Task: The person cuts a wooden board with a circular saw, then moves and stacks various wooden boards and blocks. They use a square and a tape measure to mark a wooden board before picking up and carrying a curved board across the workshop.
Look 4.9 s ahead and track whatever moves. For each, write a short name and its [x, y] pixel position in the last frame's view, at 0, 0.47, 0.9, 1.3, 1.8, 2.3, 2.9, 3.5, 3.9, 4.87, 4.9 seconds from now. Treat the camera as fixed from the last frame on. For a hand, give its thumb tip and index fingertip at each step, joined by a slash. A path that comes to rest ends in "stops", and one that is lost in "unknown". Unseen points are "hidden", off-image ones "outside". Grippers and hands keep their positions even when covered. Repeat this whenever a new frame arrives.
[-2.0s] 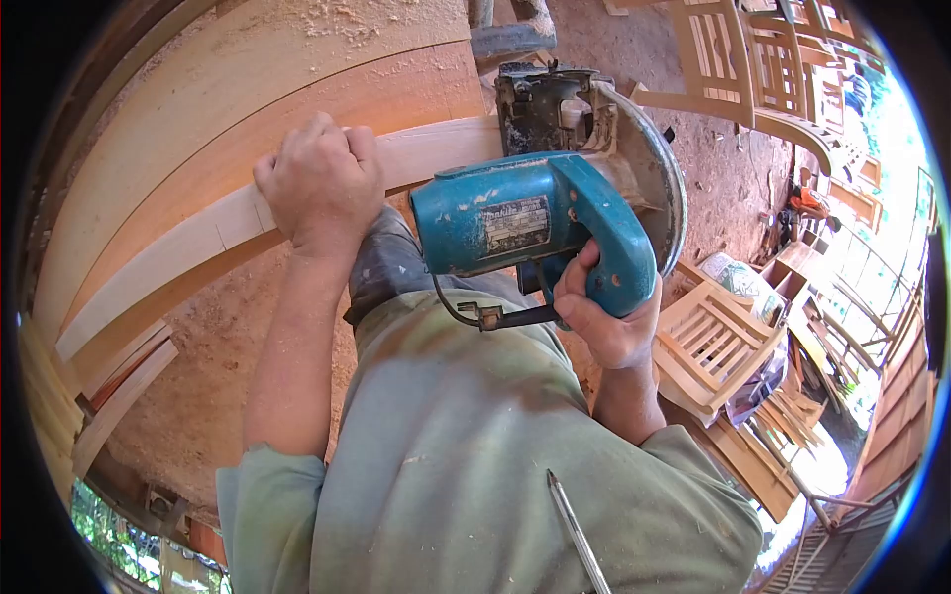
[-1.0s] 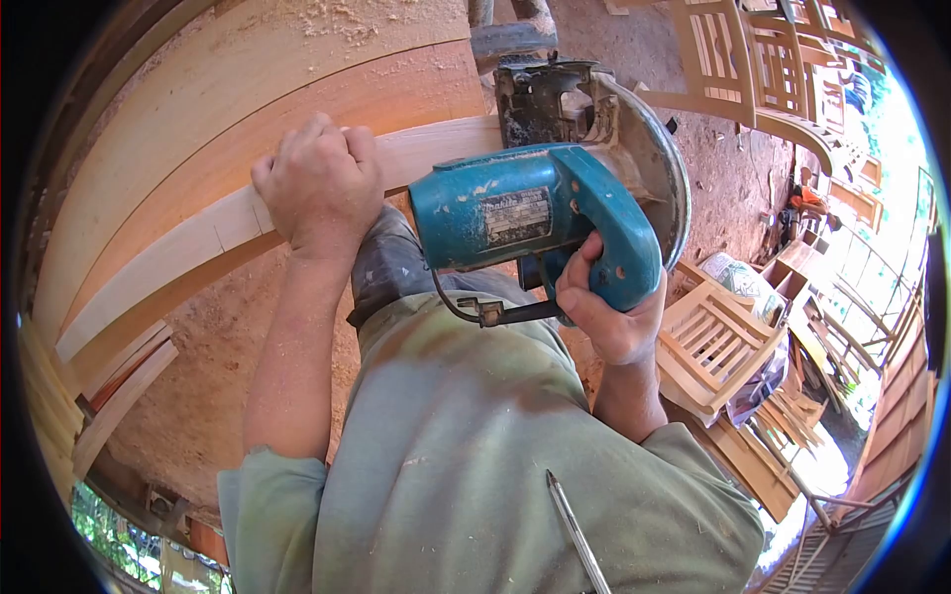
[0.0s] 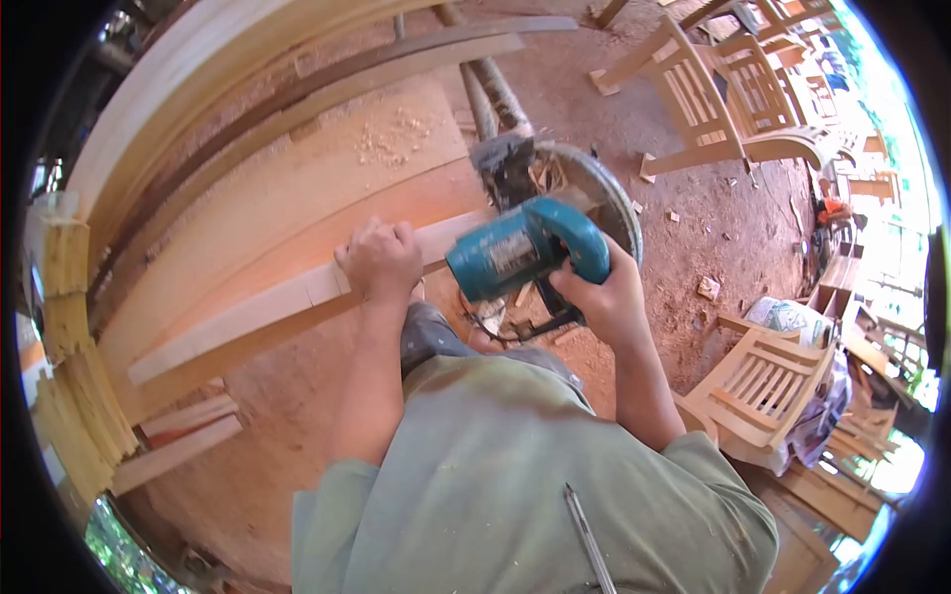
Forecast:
teal circular saw: [538, 235] [680, 370] [691, 392] [558, 285] [393, 151] [363, 145] [380, 147] [366, 139] stops
long pale wooden board: [319, 290] [354, 285] [315, 308] [227, 331] [219, 328] [222, 338] [228, 334] [223, 338] [231, 333] [350, 448] [355, 452]
left hand: [394, 225]/[391, 239] [432, 260]/[414, 243] [349, 314]/[329, 291] [243, 339]/[229, 322] [186, 318]/[190, 326] [188, 322]/[191, 332] [158, 344]/[154, 354] [176, 338]/[181, 354] [170, 337]/[175, 357] [309, 447]/[312, 454] [315, 453]/[319, 455]
right hand: [560, 278]/[564, 253] [680, 379]/[689, 360] [681, 408]/[697, 393] [563, 323]/[608, 276] [430, 169]/[430, 176] [404, 155]/[398, 168] [414, 167]/[404, 171] [393, 219]/[393, 220] [380, 304]/[385, 316] [444, 400]/[436, 360] [442, 409]/[431, 372]

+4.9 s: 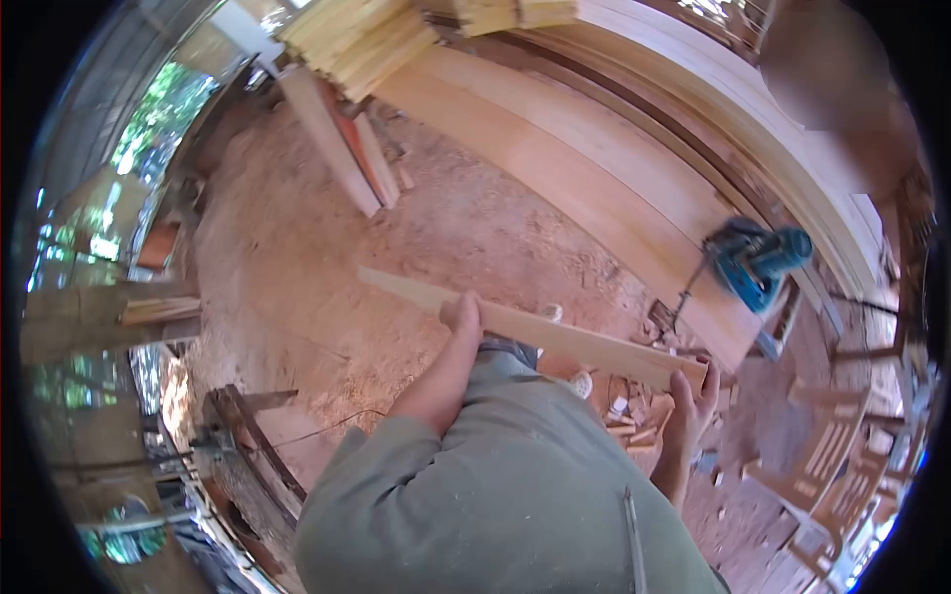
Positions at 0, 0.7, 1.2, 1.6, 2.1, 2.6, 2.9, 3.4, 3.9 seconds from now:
long pale wooden board: [535, 331] [360, 278] [299, 224] [253, 216] [201, 239] [215, 210] [247, 136] [246, 104] [274, 115]
left hand: [474, 293]/[459, 298] [379, 295]/[385, 297] [316, 244]/[308, 237] [259, 213]/[254, 211] [145, 233]/[150, 236] [178, 278]/[188, 279] [241, 221]/[248, 219] [246, 169]/[249, 171] [263, 130]/[268, 133]
right hand: [679, 377]/[696, 357] [367, 274]/[354, 251] [298, 198]/[291, 182] [248, 161]/[255, 150] [305, 197]/[316, 211] [232, 155]/[233, 159] [208, 102]/[217, 97] [244, 92]/[256, 85] [271, 115]/[279, 108]

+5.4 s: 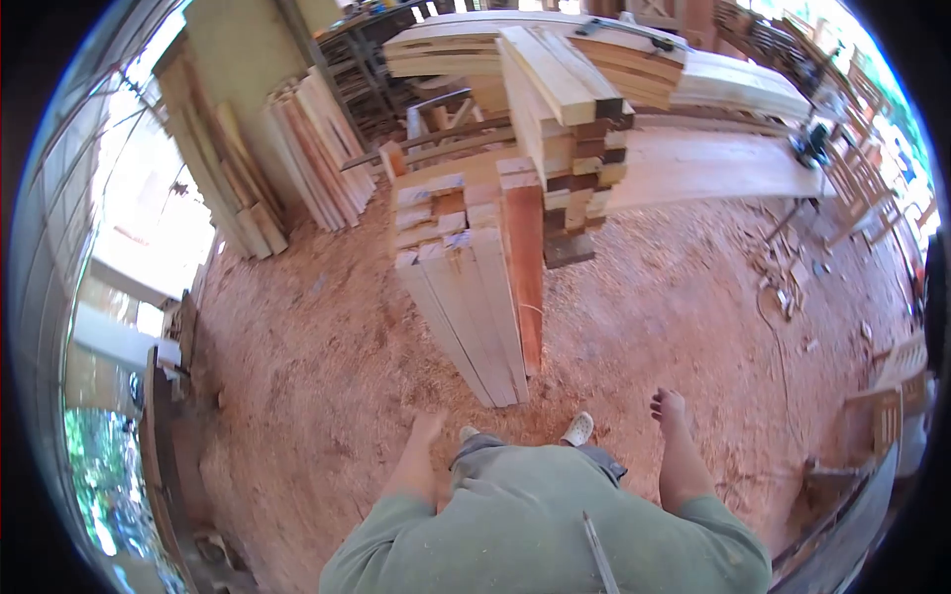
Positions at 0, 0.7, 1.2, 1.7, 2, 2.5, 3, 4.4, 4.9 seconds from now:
left hand: [445, 413]/[433, 412] [417, 451]/[421, 457] [429, 542]/[436, 540] [465, 497]/[469, 498] [449, 501]/[455, 503] [468, 501]/[471, 503] [451, 505]/[459, 506] [417, 261]/[404, 262] [417, 280]/[406, 291]
right hand: [660, 388]/[659, 390] [436, 227]/[435, 209] [431, 251]/[431, 218] [425, 260]/[424, 225] [427, 263]/[422, 228] [436, 262]/[425, 226] [428, 268]/[416, 233] [434, 298]/[424, 256] [437, 283]/[434, 235]

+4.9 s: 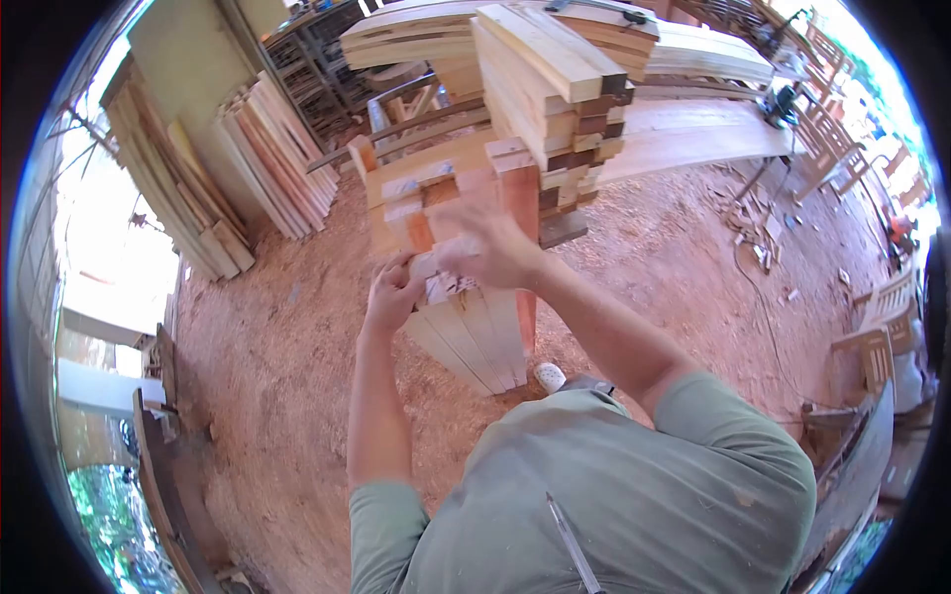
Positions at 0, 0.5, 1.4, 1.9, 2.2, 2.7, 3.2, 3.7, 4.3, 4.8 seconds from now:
pair of pale wooden posts: [438, 319] [445, 354] [434, 322] [432, 310] [437, 333] [433, 331] [430, 322] [426, 311] [422, 349] [422, 347]
red-streaked wooden post: hidden hidden hidden [486, 246] [454, 253] [477, 270] [479, 242] [480, 219] [476, 217] [484, 230]
red-streaked wooden post: [510, 327] [510, 327] [510, 327] [510, 327] [501, 326] [501, 315] [502, 302] [500, 286] stops
left hand: [418, 279]/[407, 292] [430, 282]/[427, 256] [434, 246]/[417, 220] [418, 273]/[392, 245] [442, 319]/[405, 275] [440, 319]/[392, 266] [425, 300]/[394, 258] [419, 289]/[396, 249] [418, 360]/[383, 311] [418, 359]/[385, 312]
right hand: [452, 279]/[441, 227] [475, 300]/[465, 259] [468, 289]/[451, 240] [468, 287]/[457, 220] [463, 299]/[457, 239] [497, 320]/[497, 237] [493, 285]/[483, 223] [492, 263]/[482, 204] [480, 259]/[476, 198] [492, 253]/[490, 208]

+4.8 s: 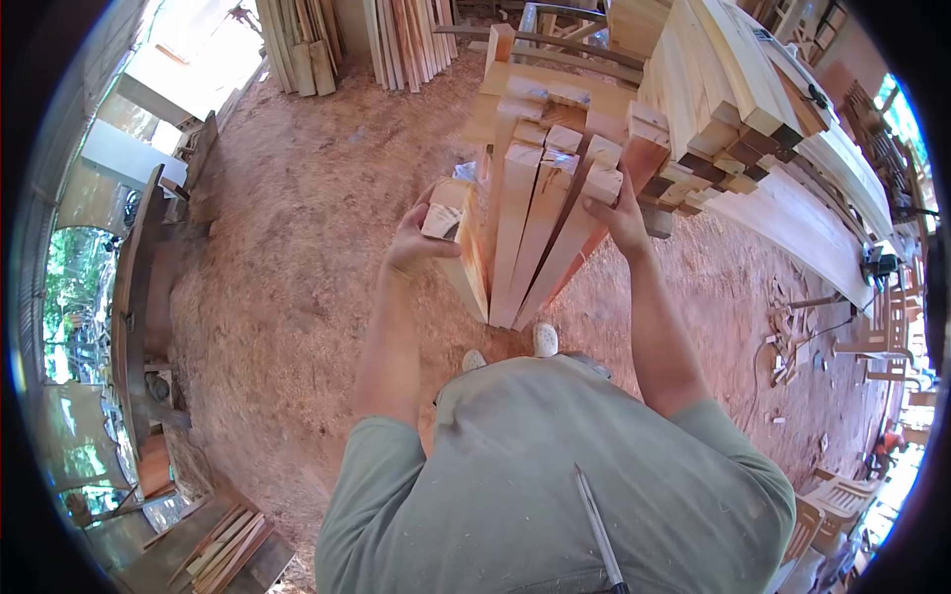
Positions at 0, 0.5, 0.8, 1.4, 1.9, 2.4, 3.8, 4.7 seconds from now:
pair of pale wooden posts: [458, 245] [447, 257] [451, 286] [399, 372] [266, 478] [256, 554] [220, 592] outside
red-streaked wooden post: [591, 175] [592, 235] [601, 257] [587, 279] [399, 291] [211, 344] [169, 530] outside
red-streaked wooden post: [571, 241] [591, 267] [605, 287] [605, 307] [401, 324] [215, 350] [170, 519] [198, 582]
left hand: [460, 255]/[452, 192] [439, 280]/[437, 223] [453, 324]/[458, 267] [413, 406]/[381, 371] [274, 498]/[246, 493] [245, 541]/[246, 556] [210, 591]/outside outside
right hand: [588, 200]/[608, 159] [609, 254]/[625, 207] [617, 299]/[635, 250] [655, 299]/[652, 255] [405, 265]/[382, 222] [197, 317]/[189, 301] [162, 515]/[157, 516] [188, 583]/[198, 593]

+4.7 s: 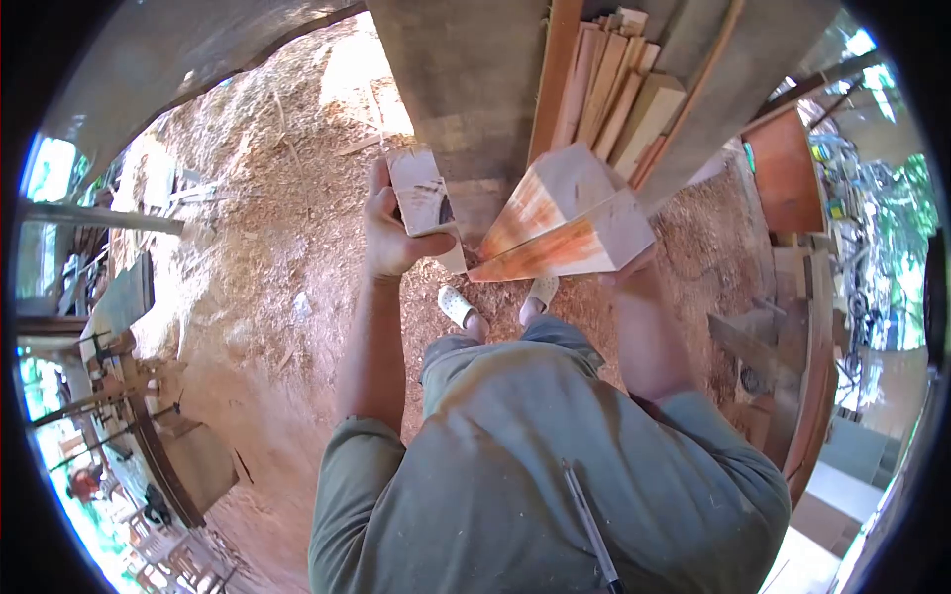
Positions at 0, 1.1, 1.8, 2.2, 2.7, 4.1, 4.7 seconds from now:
pair of pale wooden posts: [431, 208] [425, 117] [436, 123] [436, 123] [436, 133] stops
red-streaked wooden post: [538, 200] [515, 168] [520, 155] [515, 147] [493, 121] [463, 101] [463, 101]
red-streaked wooden post: [572, 247] [542, 200] [547, 190] [541, 183] [520, 168] [530, 154] [464, 144]
left hand: [449, 239]/[437, 184] [439, 76]/[407, 66] [446, 79]/[423, 76] [451, 77]/[417, 77] [518, 62]/[499, 65] [406, 50]/[390, 35] [440, 417]/[427, 413]
right hand: [610, 281]/[572, 150] [594, 226]/[530, 144] [589, 207]/[530, 129] [580, 196]/[523, 120] [535, 181]/[527, 121] [528, 156]/[540, 111] [444, 108]/[456, 91]

